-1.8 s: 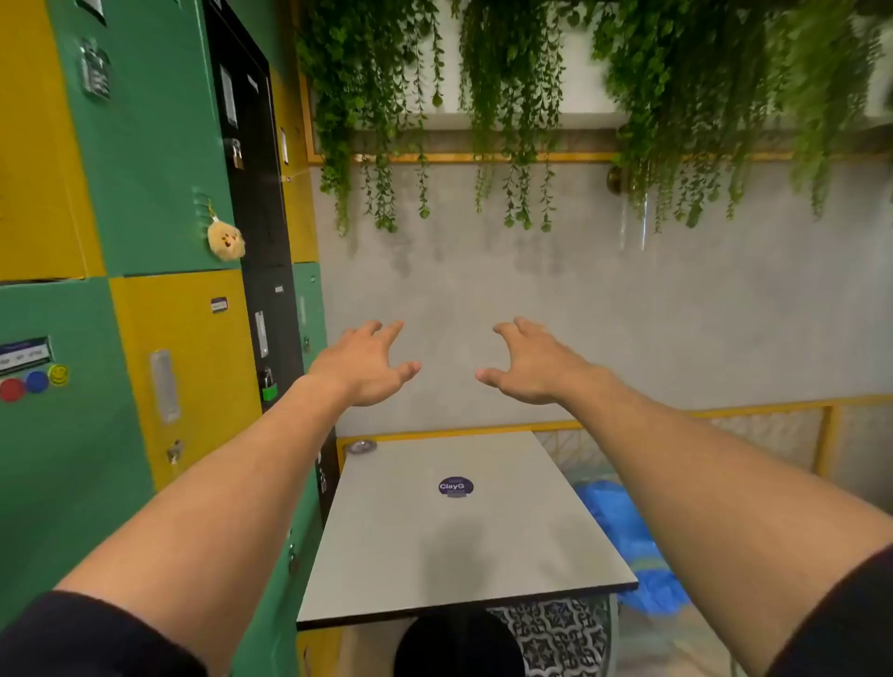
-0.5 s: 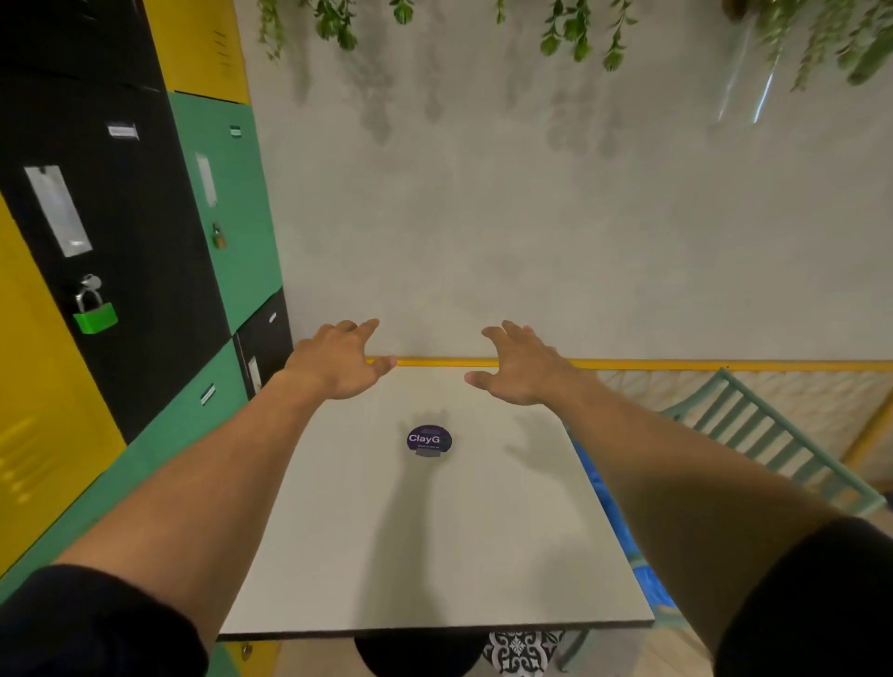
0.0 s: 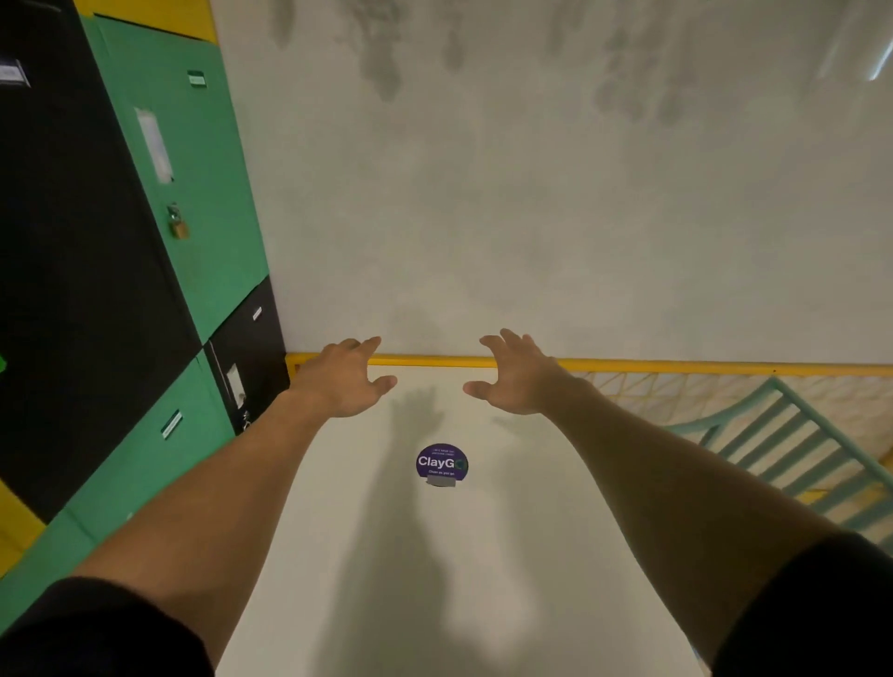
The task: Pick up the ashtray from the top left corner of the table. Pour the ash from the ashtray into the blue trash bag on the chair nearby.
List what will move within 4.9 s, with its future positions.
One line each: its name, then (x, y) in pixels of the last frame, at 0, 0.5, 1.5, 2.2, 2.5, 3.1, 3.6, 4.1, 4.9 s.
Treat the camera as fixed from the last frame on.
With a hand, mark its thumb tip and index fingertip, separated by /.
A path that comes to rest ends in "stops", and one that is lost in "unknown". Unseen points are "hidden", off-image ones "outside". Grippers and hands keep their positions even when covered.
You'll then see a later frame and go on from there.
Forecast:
round metal ashtray: (319, 371) (319, 371) (319, 371) (319, 371) (321, 371) (324, 371) (346, 367) (383, 360) (502, 379)
left hand: (393, 376)/(375, 335) (385, 376)/(361, 348) (321, 376)/(309, 369) (303, 378)/(295, 367) (302, 374)/(298, 365) (306, 376)/(305, 364) (329, 371)/(328, 360) (369, 363)/(368, 350) (487, 368)/(489, 356)
right hand: (464, 384)/(484, 336) (443, 376)/(451, 338) (348, 390)/(361, 359) (346, 409)/(355, 376) (345, 409)/(355, 376) (346, 407)/(356, 377) (364, 367)/(373, 367) (407, 367)/(404, 363) (531, 392)/(524, 386)

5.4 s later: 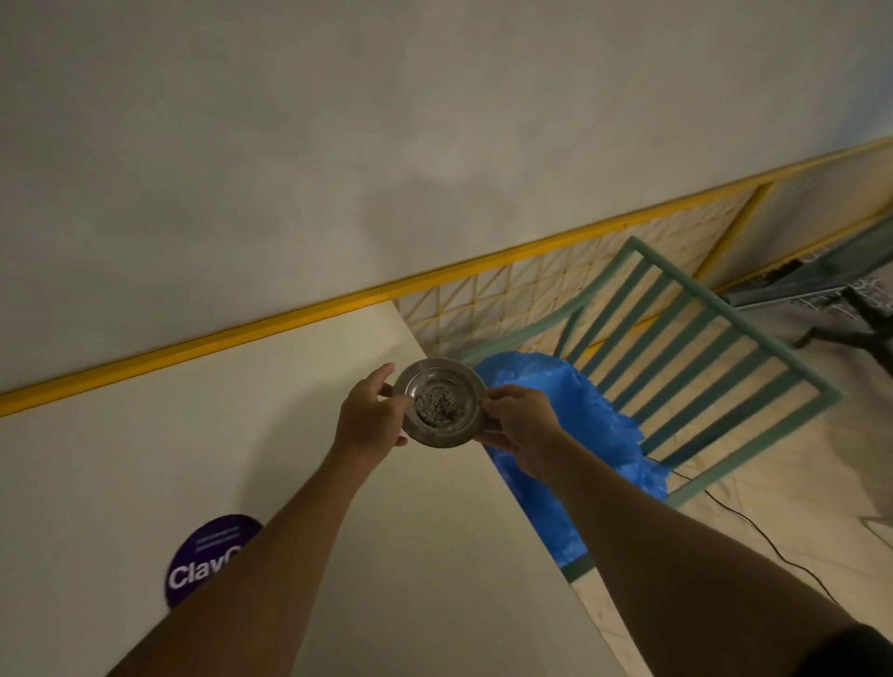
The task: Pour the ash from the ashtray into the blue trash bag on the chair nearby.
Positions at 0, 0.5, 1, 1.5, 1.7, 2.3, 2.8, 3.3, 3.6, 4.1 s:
round metal ashtray: (441, 402) (539, 415) (573, 417) (587, 400) (595, 395) (587, 399) (580, 398) (576, 393) (578, 390) (588, 392)
left hand: (403, 392)/(394, 360) (487, 405)/(481, 397) (513, 427)/(496, 447) stops
right hand: (487, 411)/(474, 402) (584, 427)/(574, 419) (609, 431)/(602, 424) (618, 411)/(616, 405) (626, 403)/(620, 399) (612, 407)/(605, 409) (602, 402)/(600, 408) (600, 399)/(597, 405) (602, 397)/(600, 404) (609, 399)/(605, 407)

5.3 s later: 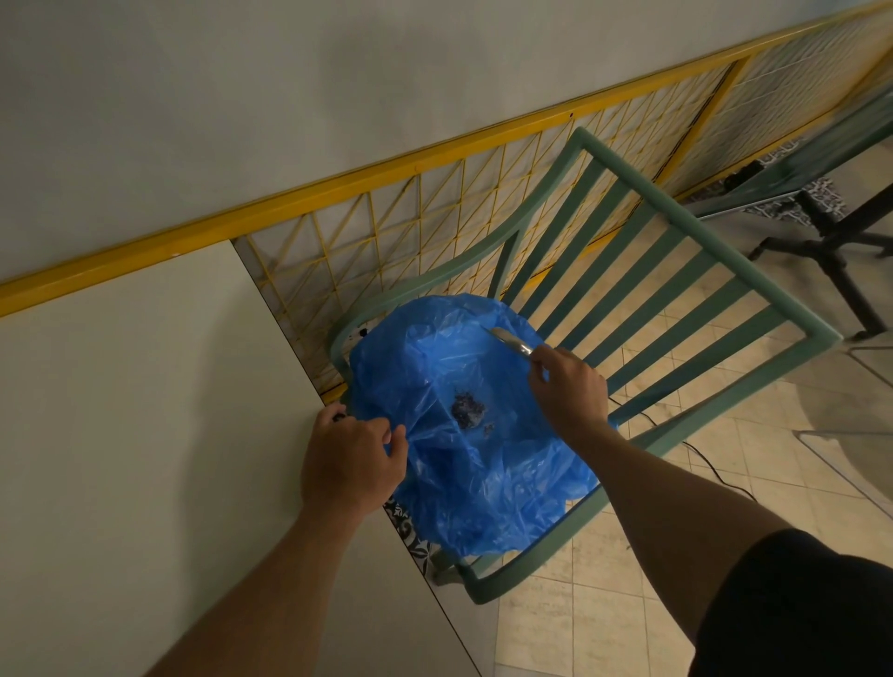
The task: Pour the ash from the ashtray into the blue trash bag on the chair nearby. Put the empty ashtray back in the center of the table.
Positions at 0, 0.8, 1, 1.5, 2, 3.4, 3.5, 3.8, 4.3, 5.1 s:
round metal ashtray: (512, 342) (538, 362) (540, 363) (546, 362) (550, 364) outside outside outside outside outside
left hand: (399, 422)/(382, 451) (399, 422)/(382, 450) (397, 422)/(382, 449) (398, 423)/(382, 448) (383, 416)/(382, 410) outside outside outside outside outside
right hand: (537, 362)/(535, 371) (572, 381)/(559, 373) (567, 382)/(564, 375) (570, 387)/(573, 384) (583, 393)/(586, 391) outside outside outside outside outside

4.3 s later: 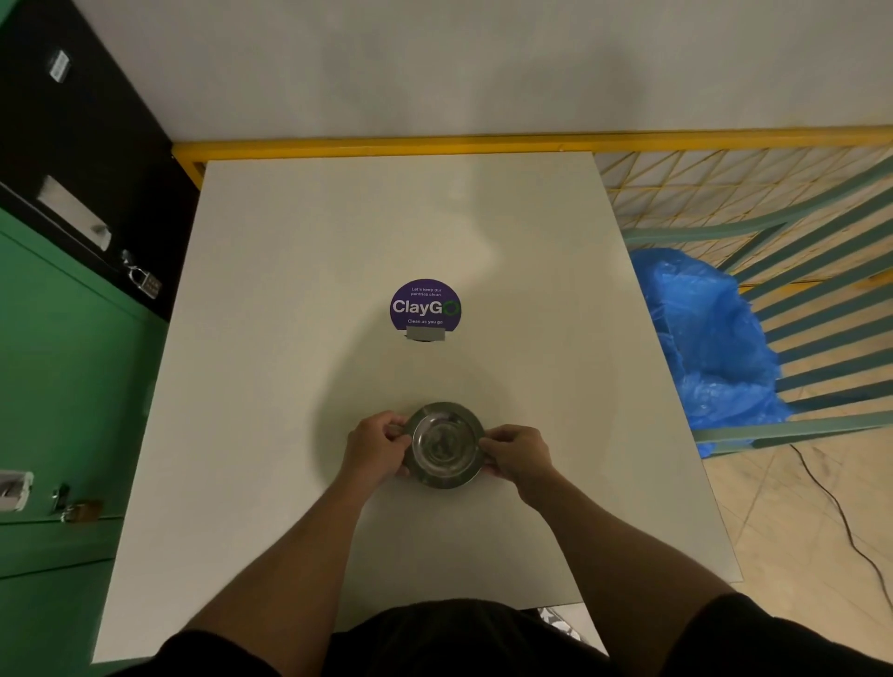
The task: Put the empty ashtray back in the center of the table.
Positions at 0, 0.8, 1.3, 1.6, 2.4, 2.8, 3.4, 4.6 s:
round metal ashtray: (445, 444) (439, 439) (439, 439) (439, 437) (444, 441) (442, 438) (441, 423) (426, 306)
left hand: (404, 443)/(410, 429) (413, 467)/(403, 463) (404, 404)/(404, 404) (404, 412)/(412, 408) (399, 443)/(399, 441) (412, 467)/(403, 454) (412, 449)/(405, 442) (402, 325)/(394, 320)
right hand: (482, 445)/(481, 443) (466, 407)/(460, 406) (489, 439)/(492, 440) (481, 457)/(478, 453) (482, 437)/(485, 439) (473, 467)/(478, 462) (466, 449)/(476, 445) (454, 325)/(457, 320)

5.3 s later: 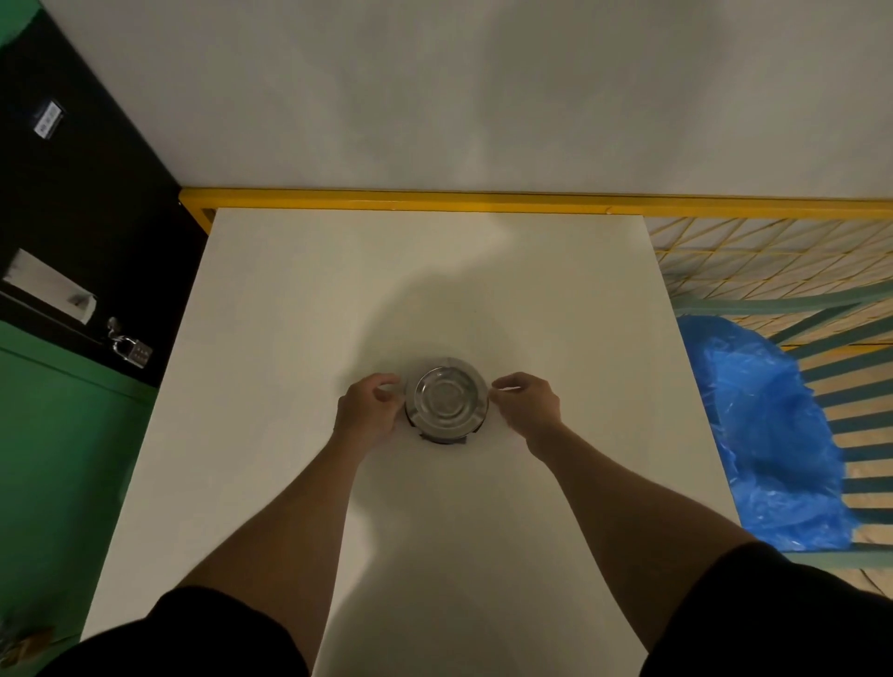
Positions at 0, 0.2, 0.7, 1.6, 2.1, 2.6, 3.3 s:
left hand: (401, 397)/(405, 384) (405, 399)/(408, 385) (407, 405)/(409, 392) (405, 405)/(407, 393) (407, 404)/(409, 393) (407, 404)/(409, 392) (389, 411)/(394, 399)
right hand: (490, 390)/(490, 387) (489, 394)/(488, 390) (490, 399)/(489, 393) (490, 399)/(488, 394) (488, 397)/(487, 394) (489, 398)/(488, 395) (494, 409)/(497, 390)

